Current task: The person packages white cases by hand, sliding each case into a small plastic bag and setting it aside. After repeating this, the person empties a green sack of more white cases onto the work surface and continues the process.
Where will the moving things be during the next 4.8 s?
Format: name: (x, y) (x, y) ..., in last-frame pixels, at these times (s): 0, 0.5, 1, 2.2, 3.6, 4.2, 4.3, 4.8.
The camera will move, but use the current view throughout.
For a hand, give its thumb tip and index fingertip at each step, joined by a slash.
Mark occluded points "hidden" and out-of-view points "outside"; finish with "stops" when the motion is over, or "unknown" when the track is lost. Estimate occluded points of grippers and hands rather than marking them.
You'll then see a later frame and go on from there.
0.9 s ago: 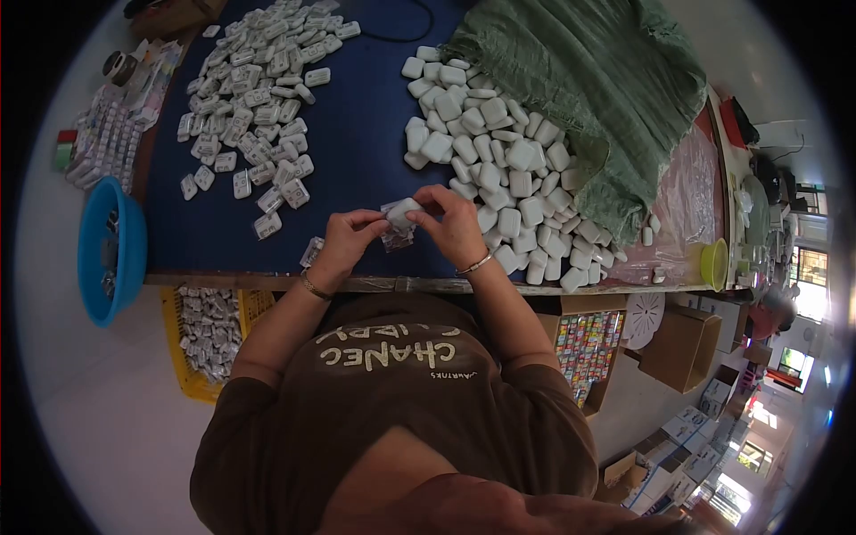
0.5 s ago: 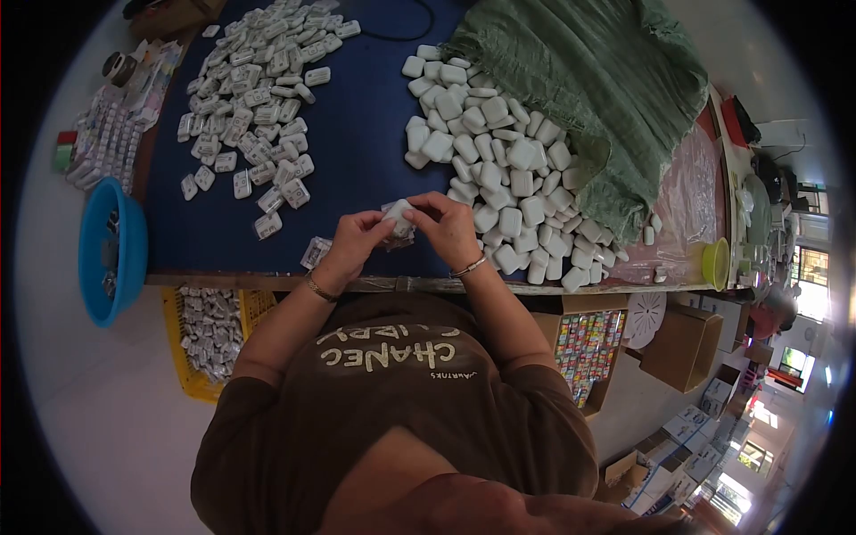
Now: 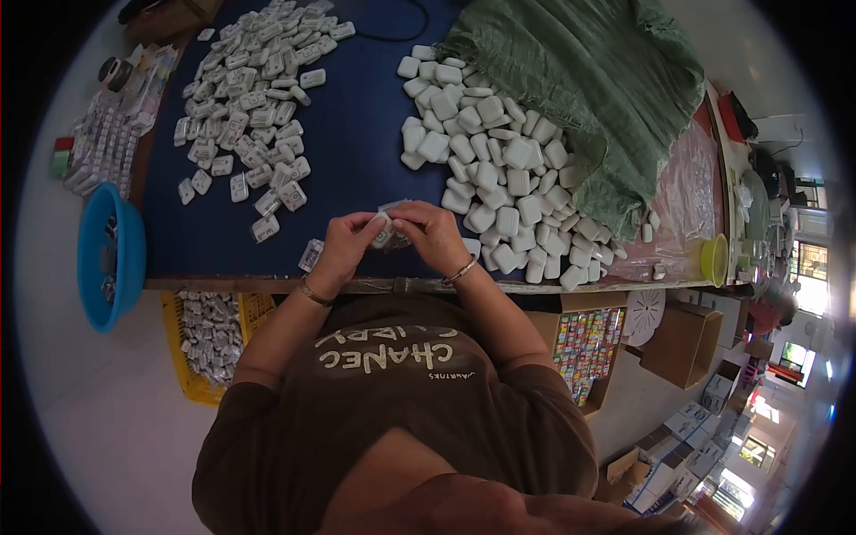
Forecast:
white rounded case: (384, 229) (303, 202) stops
small printed plastic bag: (384, 230) (303, 202) stops
white rounded case: hidden (485, 174) (403, 225) (394, 215) (314, 174) stops
small printed plastic bag: hidden (392, 234) (384, 228) (389, 220) (314, 174) stops
white rounded case: hidden hidden hidden hidden (464, 196) (410, 214) (417, 205) (414, 205)
left hand: (382, 219)/(388, 219) (390, 243)/(384, 228) (377, 218)/(383, 220) (387, 226)/(388, 215) (389, 232)/(385, 226) (382, 217)/(388, 217) (381, 219)/(386, 218) (385, 225)/(387, 223)
right hand: (397, 221)/(393, 211) (483, 182)/(491, 166) (411, 226)/(412, 210) (403, 218)/(408, 202) (463, 207)/(469, 189) (415, 224)/(417, 203) (421, 212)/(426, 191) (421, 209)/(426, 193)

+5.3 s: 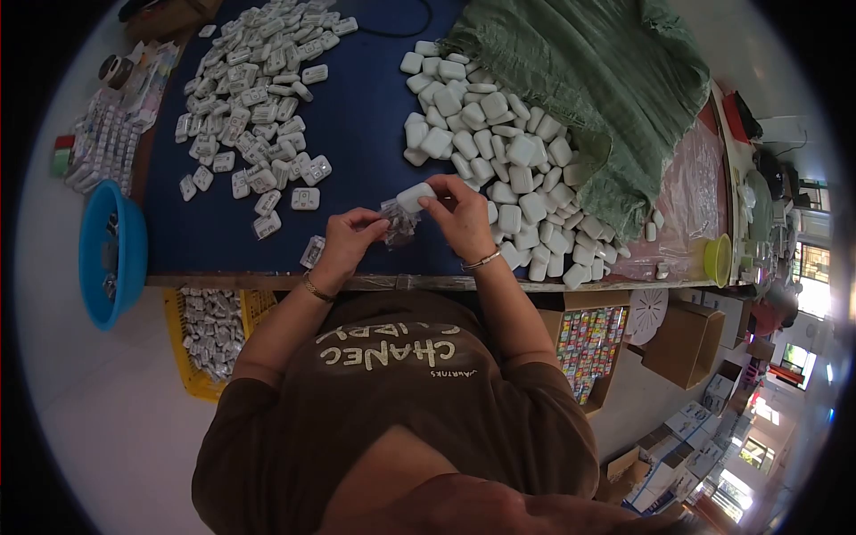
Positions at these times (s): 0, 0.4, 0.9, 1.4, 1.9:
white rounded case: (416, 198) (412, 208) (399, 211) (386, 224) (258, 196)
small printed plastic bag: (397, 214) (398, 216) (395, 216) (386, 226) (258, 196)
right hand: (421, 203)/(426, 187) (422, 209)/(426, 195) (406, 214)/(413, 203) (397, 223)/(392, 209) (470, 176)/(477, 165)

